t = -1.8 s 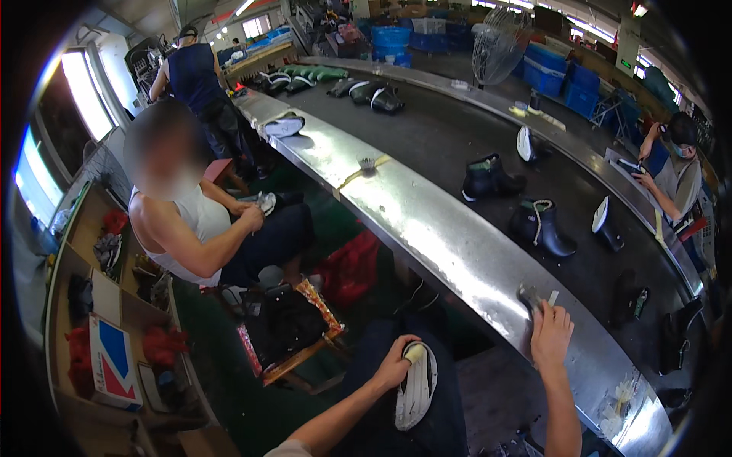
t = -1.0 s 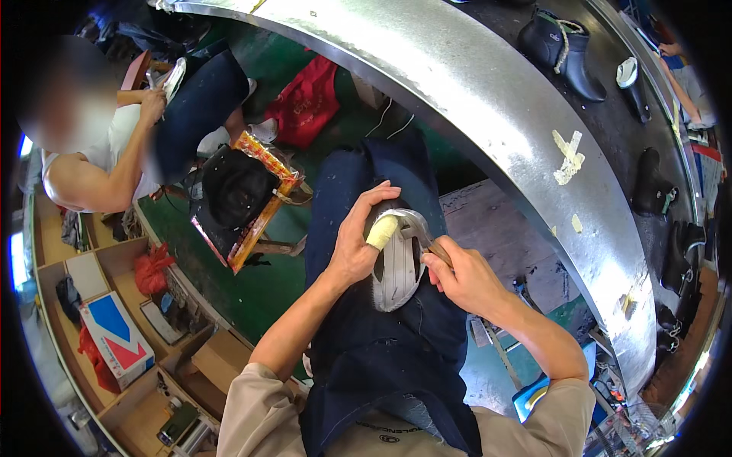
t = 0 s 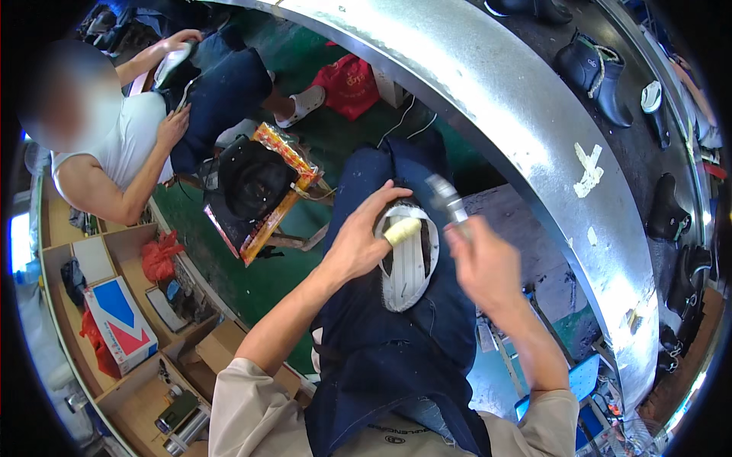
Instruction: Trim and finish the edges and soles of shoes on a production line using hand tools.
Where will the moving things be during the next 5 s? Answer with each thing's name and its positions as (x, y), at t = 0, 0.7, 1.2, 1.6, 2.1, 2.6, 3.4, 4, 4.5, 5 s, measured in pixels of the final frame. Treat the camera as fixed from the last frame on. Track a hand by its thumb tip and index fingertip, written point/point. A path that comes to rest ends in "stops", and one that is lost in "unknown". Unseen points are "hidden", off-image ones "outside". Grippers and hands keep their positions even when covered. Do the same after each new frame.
metal lasting pliers: (454, 208) (568, 171) (568, 171) (568, 171) (568, 171) (568, 171) (556, 151) (439, 259) (432, 226) (422, 239)
black ankle boot on a last: (406, 254) (375, 255) (385, 265) (400, 249) (409, 252) (429, 244) (411, 218) (421, 226) (419, 225) (412, 225)
left hand: (401, 225)/(404, 195) (401, 289)/(353, 232) (367, 279)/(343, 244) (376, 218)/(407, 221) (406, 247)/(407, 238) (416, 230)/(410, 217) (385, 184)/(406, 191) (394, 200)/(408, 183) (390, 204)/(402, 184) (389, 213)/(392, 190)
right hand: (454, 232)/(464, 229) (416, 204)/(373, 212) (415, 213)/(380, 234) (406, 279)/(406, 261) (407, 298)/(401, 290) (425, 316)/(435, 319) (563, 184)/(572, 167) (442, 264)/(429, 268) (440, 246)/(450, 248) (419, 257)/(435, 254)

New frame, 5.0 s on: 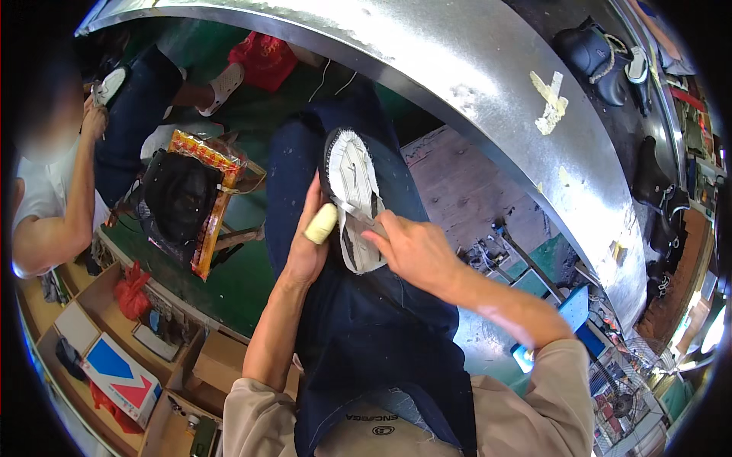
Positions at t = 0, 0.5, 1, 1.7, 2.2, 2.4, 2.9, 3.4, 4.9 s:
metal lasting pliers: (366, 222) (386, 197) (354, 190) (389, 222) (360, 236) (380, 208) (379, 218) (352, 167) (422, 165)
left hand: (324, 199)/(324, 168) (352, 203)/(328, 175) (342, 208)/(313, 179) (346, 221)/(304, 179) (377, 240)/(315, 173) (337, 205)/(311, 162) (346, 187)/(335, 162) (362, 192)/(333, 160) (346, 249)/(305, 202)
right hand: (368, 238)/(385, 229) (382, 224)/(393, 208) (374, 213)/(391, 204) (399, 244)/(415, 239) (373, 239)/(388, 229) (383, 222)/(395, 226) (379, 216)/(378, 230) (374, 186)/(389, 175) (412, 177)/(407, 176)

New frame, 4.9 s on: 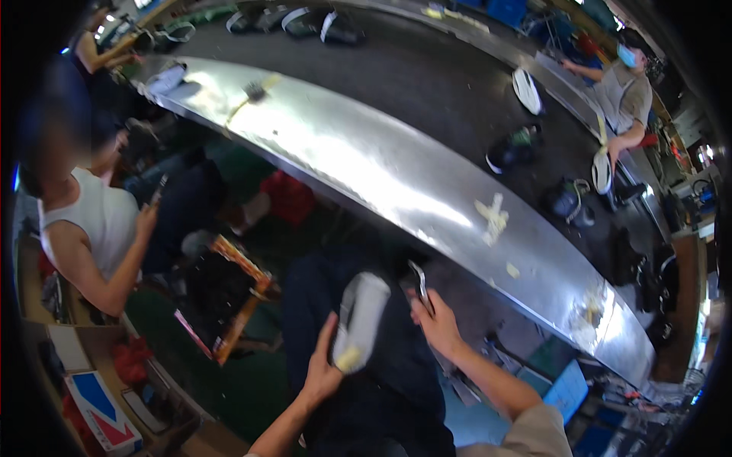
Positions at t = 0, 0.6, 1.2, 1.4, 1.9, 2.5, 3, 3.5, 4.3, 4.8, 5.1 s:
metal lasting pliers: (422, 290) (366, 332) (371, 346) (362, 348) (386, 330) (380, 334) (369, 312) (392, 294) (477, 226) stops
black ankle boot on a last: (361, 320) (358, 311) (365, 314) (351, 313) (373, 330) (361, 330) (362, 333) (357, 331) (347, 341) (337, 333) (333, 330)
left hand: (360, 351)/(331, 311) (379, 346)/(336, 311) (344, 331)/(364, 327) (339, 332)/(355, 331) (373, 356)/(352, 322) (356, 328)/(336, 291) (363, 328)/(336, 292) (374, 337)/(328, 289) (377, 365)/(328, 312) (367, 350)/(317, 320) (361, 356)/(315, 317)
right hand: (415, 300)/(412, 300) (386, 341)/(394, 333) (372, 359)/(385, 355) (359, 361)/(367, 363) (393, 347)/(404, 336) (379, 349)/(385, 353) (374, 325)/(386, 320) (398, 311)/(408, 305) (371, 287)/(335, 301) (360, 253)/(334, 290) (392, 263)/(351, 280)

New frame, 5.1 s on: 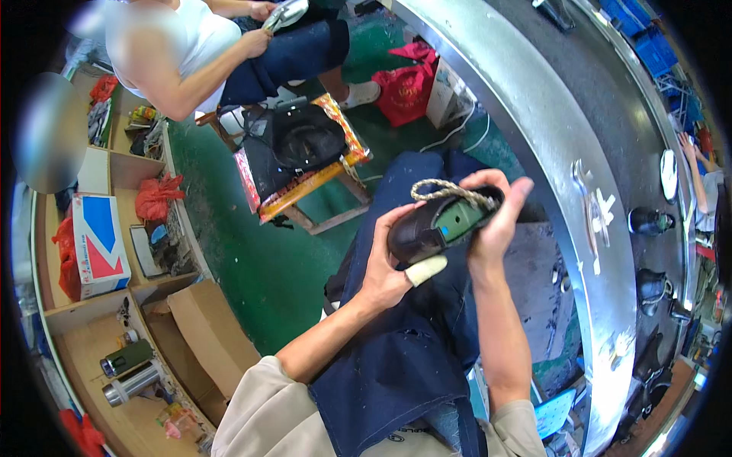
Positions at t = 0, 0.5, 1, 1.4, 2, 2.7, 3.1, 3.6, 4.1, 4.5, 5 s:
black ankle boot on a last: (440, 224) (488, 215) (627, 136) (629, 156) stops
black ankle boot on a last: (669, 175) (669, 175) (669, 175) (669, 175) (662, 205) (551, 136) (425, 218) (431, 221) (439, 226) (450, 237) (451, 238)
left hand: (441, 267)/(412, 206) (467, 232)/(458, 172) (518, 164)/(517, 120) (525, 149)/(533, 132) (524, 155)/(536, 140) (476, 82)/(493, 78) (426, 181)/(422, 154) (433, 178)/(437, 164) (436, 170)/(445, 159) (448, 195)/(450, 175) (443, 209)/(447, 188)
right hand: (527, 187)/(469, 186) (490, 289)/(523, 226) (604, 157)/(635, 165) (633, 155)/(646, 161) (653, 194)/(650, 215) (544, 206)/(544, 208) (527, 190)/(537, 179) (554, 177)/(568, 169) (555, 173)/(567, 167) (555, 174)/(566, 170) (554, 180)/(568, 176)

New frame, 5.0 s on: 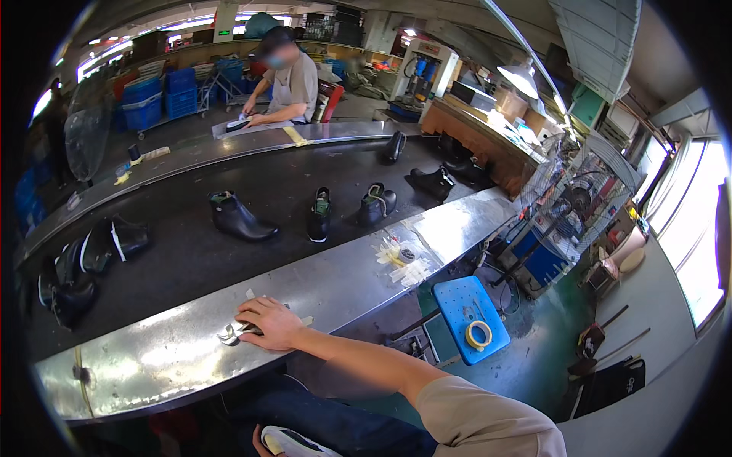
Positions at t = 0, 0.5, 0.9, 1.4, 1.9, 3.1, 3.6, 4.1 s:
metal lasting pliers: (244, 330) (244, 330) (240, 336) (228, 350) (249, 441) (290, 447) (260, 427) (261, 441)
black ankle boot on a last: (297, 444) (283, 446) outside outside outside outside outside outside
left hand: (274, 445)/(256, 429) (266, 451)/(246, 439) outside outside/(250, 454) (276, 454)/(254, 446) outside/(241, 448) outside/(252, 440) (268, 456)/(249, 445)
right hand: (243, 339)/(239, 319) (236, 342)/(233, 322) (229, 345)/(224, 328) (234, 353)/(241, 348) (274, 440)/(266, 431) outside/(289, 454) (287, 447)/(286, 439) (287, 452)/(287, 441)

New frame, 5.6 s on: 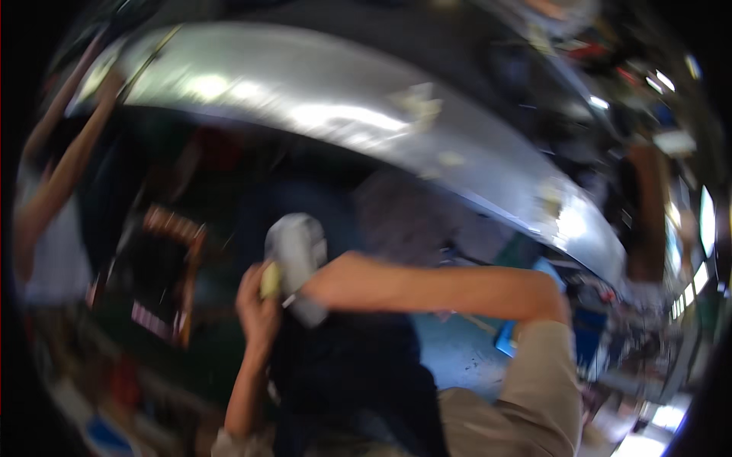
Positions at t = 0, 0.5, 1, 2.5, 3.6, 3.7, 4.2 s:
metal lasting pliers: (297, 297) (311, 297) (317, 297) (298, 255) hidden hidden (270, 216)
black ankle boot on a last: (297, 267) (310, 269) (298, 266) (296, 268) (274, 277) (263, 288) hidden
left hand: (270, 280)/(271, 261) (285, 294)/(300, 282) (284, 272)/(304, 270) (266, 262)/(262, 239) (278, 278)/(246, 244) (267, 283)/(232, 250) (263, 344)/(251, 300)
right hand: (324, 295)/(322, 290) (325, 309)/(333, 295) (316, 310)/(327, 310) (303, 270)/(320, 259) (285, 269)/(285, 259) (264, 263)/(271, 252) (272, 228)/(281, 225)

